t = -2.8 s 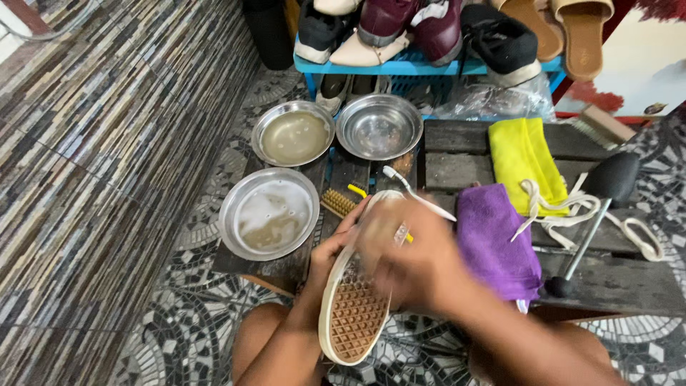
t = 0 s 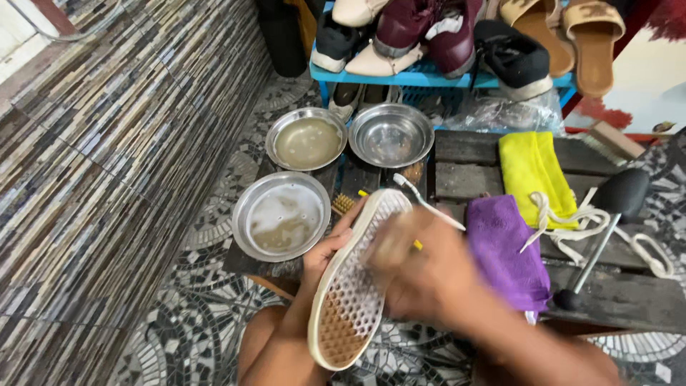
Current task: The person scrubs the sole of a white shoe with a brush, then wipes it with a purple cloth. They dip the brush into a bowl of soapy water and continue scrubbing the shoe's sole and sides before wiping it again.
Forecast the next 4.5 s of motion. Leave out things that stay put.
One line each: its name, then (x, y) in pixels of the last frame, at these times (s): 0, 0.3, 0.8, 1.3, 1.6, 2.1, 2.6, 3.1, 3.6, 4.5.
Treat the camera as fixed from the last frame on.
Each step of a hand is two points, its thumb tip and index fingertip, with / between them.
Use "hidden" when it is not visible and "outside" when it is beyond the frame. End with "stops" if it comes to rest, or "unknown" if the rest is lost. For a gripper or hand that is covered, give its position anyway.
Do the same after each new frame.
sneaker with white-edged waffle sole: (357, 279) (362, 279) (367, 279) (368, 273) (365, 274) (364, 276) (367, 269) (355, 272) (352, 264) (352, 253)
wooden block scrub brush with dark bristles: (390, 244) (384, 240) (371, 279) (371, 289) (373, 272) (382, 249) (366, 301) (389, 241) (350, 318) (417, 237)
left hand: (349, 234)/(368, 199) (354, 232)/(372, 198) (358, 232)/(373, 199) (358, 231)/(370, 194) (355, 229)/(367, 195) (355, 228)/(366, 196) (356, 228)/(366, 193) (340, 227)/(355, 194) (336, 229)/(350, 193) (321, 220)/(374, 220)
right hand: (380, 287)/(376, 263) (370, 276)/(365, 252) (371, 316)/(368, 299) (366, 306)/(361, 287) (369, 282)/(365, 282) (365, 277)/(363, 273) (367, 312)/(360, 292) (383, 256)/(381, 274) (348, 349)/(348, 320) (416, 264)/(412, 226)

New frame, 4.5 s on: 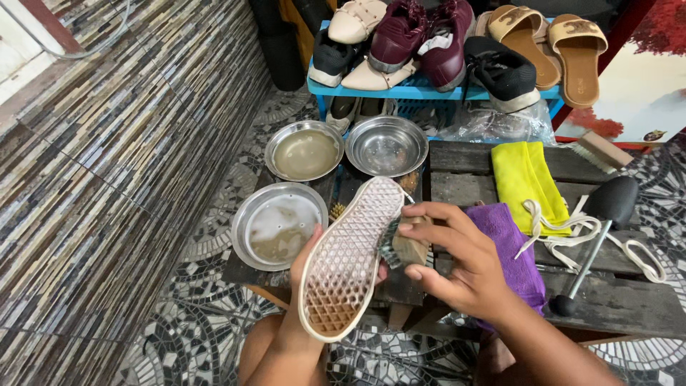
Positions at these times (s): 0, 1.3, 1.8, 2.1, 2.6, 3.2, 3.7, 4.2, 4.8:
sneaker with white-edged waffle sole: (347, 259) (368, 264) (371, 272) (374, 272) (377, 260) (367, 254) (347, 240) (330, 237) (335, 284)
wooden block scrub brush with dark bristles: (408, 242) (361, 285) (368, 249) (368, 251) (351, 297) (348, 319) (374, 254) (374, 267) (440, 220)
left hand: (316, 228)/(368, 227) (347, 232)/(378, 240) (354, 238)/(375, 240) (356, 236)/(380, 244) (351, 233)/(378, 239) (342, 230)/(373, 223) (317, 222)/(352, 209) (296, 227)/(343, 210) (379, 301)/(329, 249)
right hand: (408, 268)/(404, 232) (360, 310)/(351, 303) (367, 294)/(352, 280) (364, 303)/(354, 261) (360, 330)/(349, 320) (352, 341)/(348, 331) (362, 310)/(350, 292) (366, 307)/(367, 299) (452, 233)/(442, 197)

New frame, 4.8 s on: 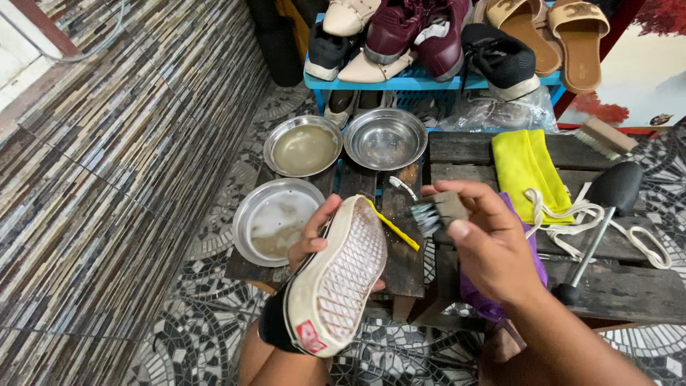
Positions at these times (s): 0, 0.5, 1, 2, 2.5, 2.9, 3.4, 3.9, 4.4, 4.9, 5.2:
sneaker with white-edged waffle sole: (334, 279) (347, 290) (346, 285) (353, 300) (355, 298) (353, 294) (360, 293) (359, 290) (354, 291) stops
wooden block scrub brush with dark bristles: (437, 212) (403, 225) (376, 255) (387, 240) (381, 240) (384, 237) (387, 224) (403, 198) (398, 209) (385, 230) (386, 233)
left hand: (379, 295)/(327, 245) (338, 232)/(340, 206) (293, 299)/(343, 247) (355, 240)/(395, 257) (354, 242)/(400, 266) (350, 245)/(384, 241) (355, 241)/(381, 222) (348, 240)/(393, 239) (343, 238)/(396, 252) stops
right hand: (450, 225)/(440, 189) (410, 241)/(411, 206) (375, 276)/(370, 238) (384, 280)/(376, 254) (378, 258)/(372, 256) (379, 264)/(375, 243) (386, 235)/(386, 228) (397, 223)/(394, 201) (394, 234)/(385, 213) (382, 244)/(378, 219) (384, 250)/(380, 220)

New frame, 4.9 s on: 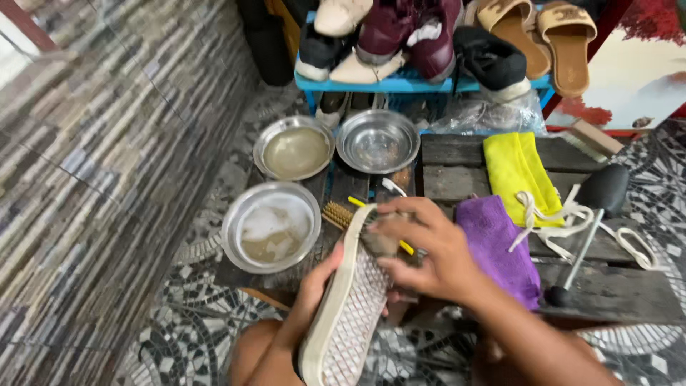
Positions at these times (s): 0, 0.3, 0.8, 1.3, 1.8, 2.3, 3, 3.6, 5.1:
wooden block scrub brush with dark bristles: (383, 235) (384, 238) (377, 242) (386, 228) (392, 208) (392, 209) (394, 211) (393, 222) (406, 216)
left hand: (342, 240)/(387, 259) (340, 242)/(390, 261) (341, 243)/(390, 259) (346, 244)/(393, 253) (345, 245)/(395, 258) (345, 244)/(395, 259) (342, 242)/(393, 262) (330, 240)/(387, 255) (322, 238)/(385, 256)
right hand: (380, 249)/(375, 223) (382, 255)/(378, 225) (374, 259)/(366, 236) (385, 244)/(380, 220) (386, 233)/(381, 208) (380, 236)/(380, 234) (387, 230)/(385, 214) (389, 243)/(386, 217) (397, 239)/(400, 232)

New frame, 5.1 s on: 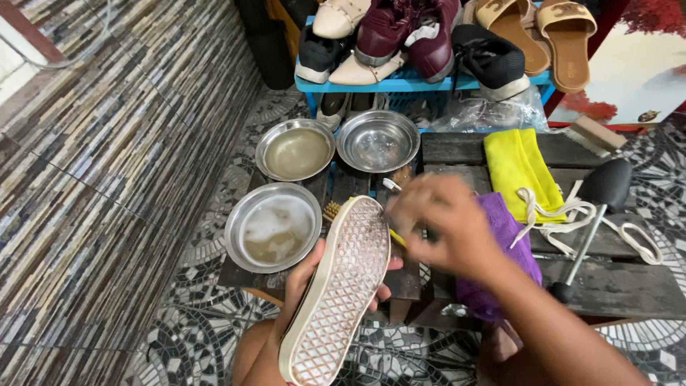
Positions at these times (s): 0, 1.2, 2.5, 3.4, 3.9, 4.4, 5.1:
sneaker with white-edged waffle sole: (339, 289) (352, 297) (346, 296) (361, 299) (359, 294) (360, 297) (346, 293)
wooden block scrub brush with dark bristles: (404, 216) (402, 204) (384, 244) (397, 218) (396, 204) (395, 211) (387, 233)
left hand: (322, 240)/(386, 256) (338, 246)/(393, 251) (340, 241)/(386, 257) (352, 247)/(403, 261) (346, 244)/(399, 255) (348, 247)/(395, 248) (337, 246)/(392, 257)
right hand: (396, 239)/(399, 232) (394, 233)/(389, 207) (379, 272)/(370, 246) (391, 253)/(379, 230) (390, 233)/(386, 213) (390, 235)/(389, 212) (391, 246)/(387, 233)

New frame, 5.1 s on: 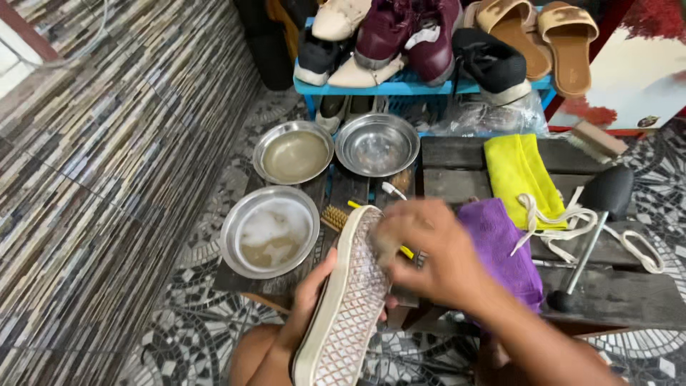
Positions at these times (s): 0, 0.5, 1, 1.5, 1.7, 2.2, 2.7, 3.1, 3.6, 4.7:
sneaker with white-edged waffle sole: (344, 298) (341, 299) (335, 299) (321, 301) (336, 304) (352, 302) (353, 308) (354, 310) (347, 301) (341, 301)
wooden block scrub brush with dark bristles: (386, 238) (398, 230) (395, 233) (396, 270) (416, 197) (402, 206) (384, 230) (392, 216) (394, 213) (386, 225)
left hand: (335, 250)/(391, 262) (323, 255)/(385, 263) (321, 247)/(382, 253) (315, 247)/(379, 272) (321, 250)/(391, 259) (338, 255)/(396, 261) (346, 257)/(395, 267) (346, 255)/(396, 266) (334, 247)/(390, 274) (325, 246)/(380, 271)
right hand: (390, 252)/(386, 238) (394, 260)/(386, 237) (391, 255)/(385, 231) (397, 293)/(387, 272) (415, 214)/(417, 186) (397, 224)/(397, 210) (380, 248)/(376, 218) (386, 239)/(381, 221) (383, 242)/(386, 236) (386, 245)/(378, 235)

